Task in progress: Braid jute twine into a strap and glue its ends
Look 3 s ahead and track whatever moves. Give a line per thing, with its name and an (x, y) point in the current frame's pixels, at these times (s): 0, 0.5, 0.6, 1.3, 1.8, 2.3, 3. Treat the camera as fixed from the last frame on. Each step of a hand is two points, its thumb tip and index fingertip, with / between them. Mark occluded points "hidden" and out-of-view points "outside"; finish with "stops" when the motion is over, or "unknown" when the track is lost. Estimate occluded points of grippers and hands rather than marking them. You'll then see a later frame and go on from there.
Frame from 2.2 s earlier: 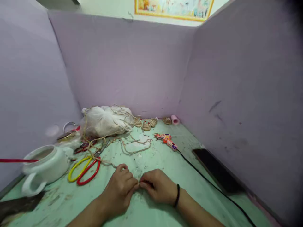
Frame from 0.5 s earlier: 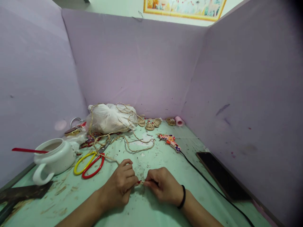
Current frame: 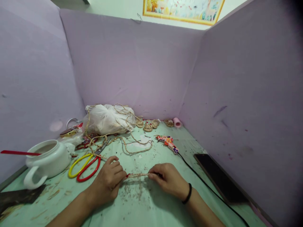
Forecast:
braided jute twine: (135, 175) (134, 175) (134, 175) (136, 175) (135, 174) (137, 178) (146, 192)
miniature jute sandal: (148, 127) (148, 127) (148, 127) (148, 127) (147, 126) (160, 186) (160, 171)
miniature jute sandal: (155, 124) (155, 124) (155, 124) (155, 124) (155, 130) (170, 175) (163, 159)
left hand: (122, 175)/(126, 181) (120, 173)/(124, 180) (121, 174)/(124, 181) (125, 173)/(123, 183) (124, 172)/(122, 183) (127, 176)/(128, 181) (134, 189)/(139, 193)
right hand: (149, 175)/(148, 179) (151, 175)/(150, 181) (151, 174)/(150, 180) (157, 125)/(158, 125) (155, 125)/(153, 125) (186, 162)/(180, 160) (160, 177)/(167, 165)

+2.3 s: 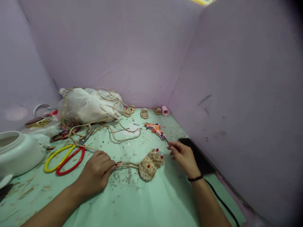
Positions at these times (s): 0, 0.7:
braided jute twine: (125, 165) (134, 177)
miniature jute sandal: (147, 169) (148, 156)
miniature jute sandal: (156, 158) (150, 145)
left hand: (114, 164)/(115, 169) (121, 176)/(127, 178)
right hand: (171, 146)/(165, 144) (147, 162)/(153, 150)

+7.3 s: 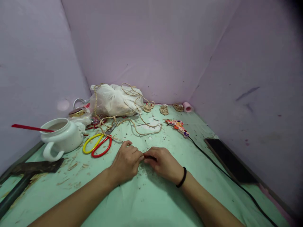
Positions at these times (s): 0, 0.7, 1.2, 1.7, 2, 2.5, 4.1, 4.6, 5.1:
braided jute twine: (143, 156) (147, 154) (151, 156) (153, 159) (154, 159) (149, 161) (145, 158) (149, 159) (148, 158)
left hand: (141, 155)/(141, 160) (137, 153)/(140, 156) (140, 154)/(142, 156) (139, 157)/(143, 162) (140, 159)/(145, 164) (142, 159)/(148, 164) unknown
right hand: (146, 160)/(142, 161) (156, 153)/(153, 144) (164, 161)/(161, 156) (171, 160)/(169, 164) (169, 159)/(167, 160) (153, 161)/(151, 161) (149, 160)/(152, 160) (150, 159)/(152, 161) (155, 161)/(152, 163)

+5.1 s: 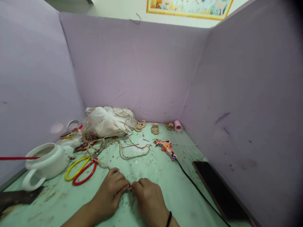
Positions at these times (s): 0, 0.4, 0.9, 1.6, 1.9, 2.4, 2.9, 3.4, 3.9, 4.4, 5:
braided jute twine: (130, 187) (136, 187) (133, 188) (134, 181) (134, 179) (137, 184) (139, 182) (136, 183) (136, 186) (135, 189) (135, 189)
left hand: (125, 186)/(129, 192) (125, 187)/(127, 192) (128, 189)/(131, 191) (123, 181)/(125, 186) (121, 181)/(124, 185) (122, 185)/(123, 193) (125, 186)/(127, 192) (127, 186)/(130, 190) (130, 187)/(131, 192) (131, 189)/(133, 193) (131, 189)/(135, 192)
right hand: (138, 190)/(134, 192) (153, 175)/(150, 170) (138, 190)/(135, 189) (147, 181)/(144, 175) (149, 179)/(146, 177) (155, 180)/(152, 183) (156, 176)/(152, 177) (142, 188)/(138, 180) (141, 187)/(138, 188) (139, 188)/(135, 191) (139, 189)/(135, 191)

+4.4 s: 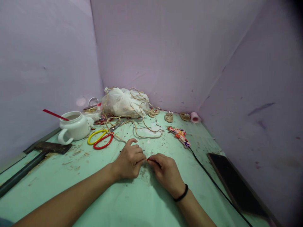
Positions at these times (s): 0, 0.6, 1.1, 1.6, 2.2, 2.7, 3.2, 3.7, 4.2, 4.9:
braided jute twine: (147, 160) (147, 160) (145, 139) (153, 151) (163, 145) (174, 141) (167, 142) (162, 145) stops
scissors with red and yellow handles: (106, 134) (106, 134) (106, 134) (106, 134) (109, 132) (116, 137) (125, 144) (135, 152) stops
left hand: (143, 159)/(145, 163) (144, 159)/(147, 162) (138, 144)/(139, 148) (144, 159)/(148, 160) (98, 142)/(101, 139) unknown
right hand: (150, 161)/(147, 163) (151, 161)/(147, 162) (164, 150)/(163, 154) (147, 155)/(145, 158) (160, 147)/(158, 151) (172, 141)/(168, 146) (166, 143)/(162, 149) (161, 147)/(157, 153) (157, 151)/(155, 156) (156, 151)/(156, 159)

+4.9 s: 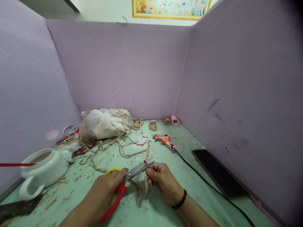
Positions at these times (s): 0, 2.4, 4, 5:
braided jute twine: (146, 161) (145, 194) (131, 159) hidden
scissors with red and yellow handles: (123, 179) hidden (76, 175) (76, 175)
miniature jute sandal: hidden hidden (151, 127) (144, 118)
left hand: (125, 184)/(131, 176) (138, 200)/(140, 195) (104, 161)/(114, 159) unknown

